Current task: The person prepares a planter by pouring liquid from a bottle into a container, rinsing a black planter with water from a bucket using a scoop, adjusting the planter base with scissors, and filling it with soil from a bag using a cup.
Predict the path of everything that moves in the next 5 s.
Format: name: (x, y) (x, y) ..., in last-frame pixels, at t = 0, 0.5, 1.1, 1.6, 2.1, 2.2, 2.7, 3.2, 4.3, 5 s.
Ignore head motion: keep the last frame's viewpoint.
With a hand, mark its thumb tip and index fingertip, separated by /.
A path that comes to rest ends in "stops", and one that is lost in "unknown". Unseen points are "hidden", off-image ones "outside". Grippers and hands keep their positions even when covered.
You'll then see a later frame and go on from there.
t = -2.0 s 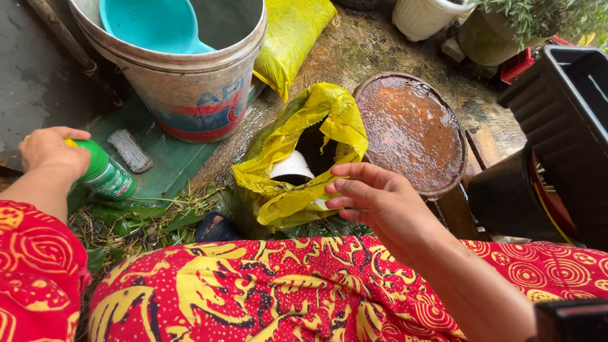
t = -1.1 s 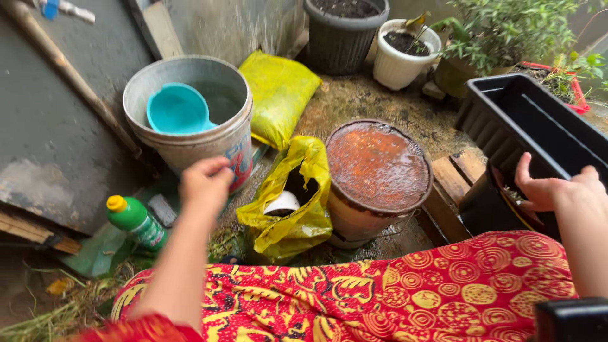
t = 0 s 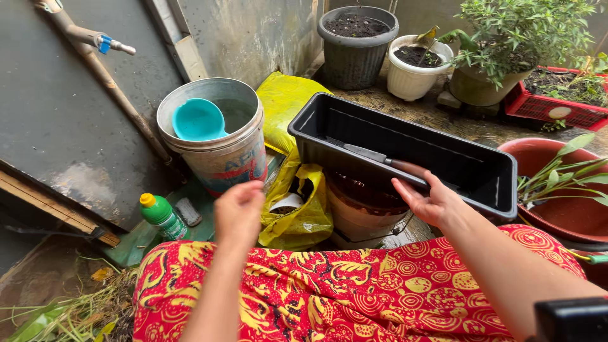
black rectangular planter: (404, 157) (393, 158) (393, 158) (393, 158) (391, 146) (393, 147) (391, 152) (395, 152) hidden (400, 177)
turquoise water scoop: (199, 121) (199, 121) (199, 121) (199, 121) (199, 121) (199, 121) (199, 121) (199, 121) (199, 121) (178, 126)
knife with brown handle: (380, 158) (380, 158) (380, 158) (380, 158) (375, 157) (374, 159) (452, 115) hidden hidden hidden
left hand: (259, 193)/(259, 184) (209, 220)/(199, 224) (297, 273)/(299, 274) (345, 226)/(336, 219) (358, 163)/(360, 153) (357, 162)/(359, 158) (361, 167)/(362, 160) (342, 154)/(344, 146) (181, 139)/(171, 140) (176, 144)/(169, 146)
right hand: (427, 171)/(404, 180) (457, 241)/(469, 214) (416, 274)/(413, 266) (412, 189)/(414, 184) (394, 171)/(397, 154) (394, 176)/(396, 162) (465, 147)/(475, 137) (548, 210)/(560, 201) (193, 139)/(211, 132) (184, 121)/(200, 129)

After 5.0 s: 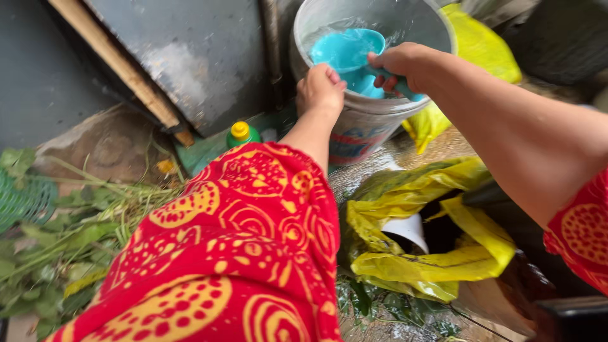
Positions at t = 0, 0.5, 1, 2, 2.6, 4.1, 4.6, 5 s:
black rectangular planter: (532, 237) (532, 237) (532, 237) outside outside outside stops
turquoise water scoop: (349, 60) (529, 16) outside outside outside outside outside outside
left hand: (340, 88)/(331, 86) (506, 124)/(479, 114) outside outside outside (510, 324)/(486, 326) (506, 303)/(489, 306) (479, 280)/(467, 283)
right hand: (363, 59)/(374, 77) (556, 42)/(547, 59) outside outside outside outside outside outside

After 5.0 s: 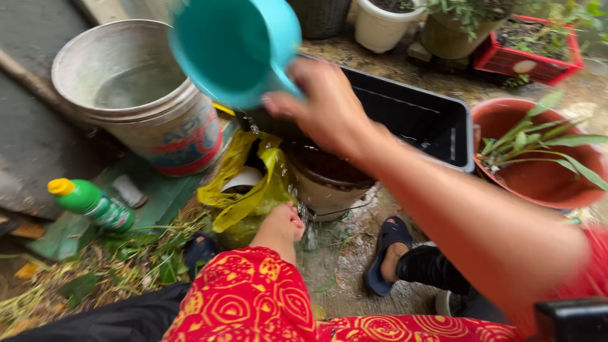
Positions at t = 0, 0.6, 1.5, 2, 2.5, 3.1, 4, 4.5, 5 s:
black rectangular planter: (371, 114) (371, 114) (371, 114) (371, 114) (371, 114) (371, 114) (351, 109) (348, 103) (353, 109)
turquoise water scoop: (236, 48) (123, 85) stops
open yellow plastic soil bag: (247, 188) (247, 188) (247, 188) (242, 176) (231, 176) (241, 177) (262, 211) (264, 198) (251, 184)
white plastic cup: (243, 181) (243, 181) (243, 181) (243, 181) (243, 181) (243, 181) (243, 181) (243, 181) (256, 200)
left hand: (299, 186)/(302, 194) (290, 194)/(295, 199) (253, 209)/(257, 210) (222, 189)/(218, 196) (218, 185)/(209, 192) (225, 199)/(210, 206) (237, 218)/(204, 213) (236, 190)/(225, 186) (217, 171)/(213, 168)
right hand: (268, 106)/(289, 96) (245, 229)/(233, 253) (329, 228)/(332, 210) (281, 204)/(274, 199) (256, 194)/(267, 183) (279, 207)/(265, 205) (362, 139)/(368, 129) (300, 152)/(296, 130) (280, 220)/(266, 183)

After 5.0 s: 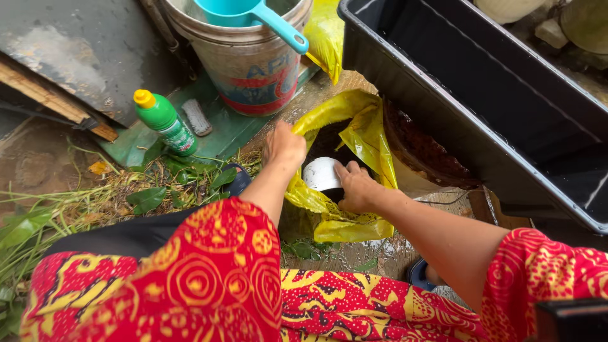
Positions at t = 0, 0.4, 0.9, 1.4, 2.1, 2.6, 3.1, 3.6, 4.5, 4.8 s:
black rectangular planter: (489, 105) (489, 105) (489, 105) (489, 105) (489, 105) (489, 105) (489, 105) (489, 105) (489, 105) (469, 108)
open yellow plastic soil bag: (342, 166) (356, 179) (351, 180) (353, 202) (348, 169) (339, 172) (339, 167) (340, 166) (330, 163) (330, 163)
white plastic cup: (323, 176) (340, 189) (361, 186) (367, 221) (333, 139) (320, 182) (314, 137) (319, 171) (329, 179) (332, 182)
left hand: (296, 134)/(290, 128) (340, 109)/(335, 100) (333, 119)/(331, 109) (306, 166)/(309, 165) (302, 149)/(269, 146) (280, 163)/(278, 157) (302, 151)/(293, 150) (299, 149)/(296, 143) (415, 110)/(407, 69) (447, 102)/(385, 87)
right hand: (343, 206)/(338, 160) (346, 218)/(340, 166) (353, 212)/(370, 174) (366, 244)/(387, 221) (343, 176)/(346, 110) (330, 202)/(322, 152) (327, 172)/(315, 116) (331, 197)/(324, 139) (472, 148)/(503, 99) (524, 187)/(518, 162)

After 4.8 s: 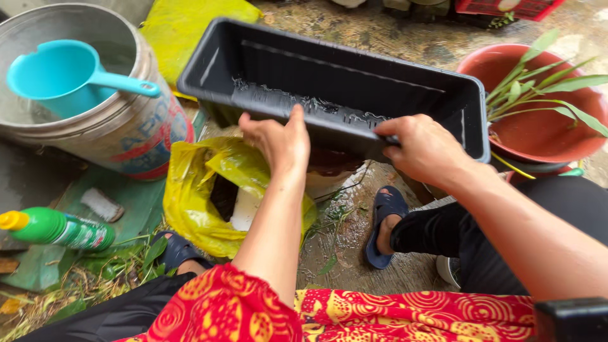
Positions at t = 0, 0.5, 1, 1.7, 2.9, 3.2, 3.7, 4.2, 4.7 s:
black rectangular planter: (333, 95) (346, 105) (350, 111) (349, 108) (356, 115) stops
black-handled scissors: hidden hidden hidden hidden (367, 105) (329, 104) (320, 105) (271, 88) (336, 106)
left hand: (298, 106)/(241, 113) (303, 116)/(264, 130) (298, 115)/(276, 127) (303, 118)/(272, 129) (322, 90)/(337, 88) (313, 83)/(323, 86) (297, 87)/(317, 88) (301, 95)/(310, 93) (279, 82)/(280, 91)
right hand: (387, 153)/(376, 133) (521, 96)/(521, 98) (508, 148)/(513, 150) (522, 121)/(525, 122) (418, 131)/(415, 94) (363, 139)/(365, 83) (343, 143)/(343, 96) (280, 134)/(266, 134) (350, 149)/(346, 102)

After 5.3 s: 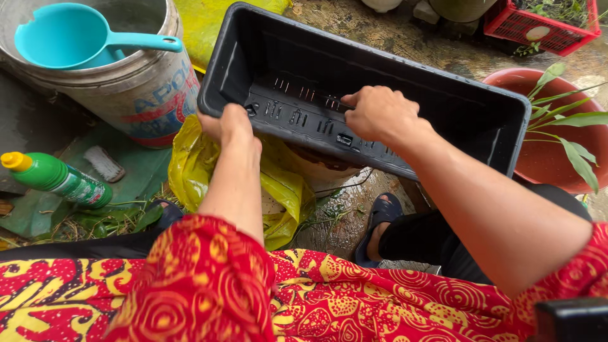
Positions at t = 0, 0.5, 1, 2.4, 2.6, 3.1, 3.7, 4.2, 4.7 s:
black rectangular planter: (361, 100) (352, 107) (364, 105) (368, 126) (363, 122) (355, 113) (354, 123) (360, 124) (364, 129)
black-handled scissors: (344, 103) (330, 105) (321, 119) (337, 130) (315, 125) (309, 120) (305, 123) (307, 114) (312, 123)
left hand: (236, 112)/(205, 98) (236, 137)/(197, 133) (238, 136)/(216, 126) (238, 125)/(210, 101) (234, 128)/(204, 103) (234, 131)/(202, 107) (236, 133)/(207, 107) (235, 134)/(210, 110) (237, 135)/(210, 111)
right hand: (354, 119)/(343, 103) (341, 116)/(332, 103) (341, 141)/(333, 117) (326, 123)/(331, 126) (327, 139)/(328, 119) (316, 139)/(313, 114) (319, 144)/(312, 117) (312, 133)/(313, 123) (321, 140)/(325, 139)

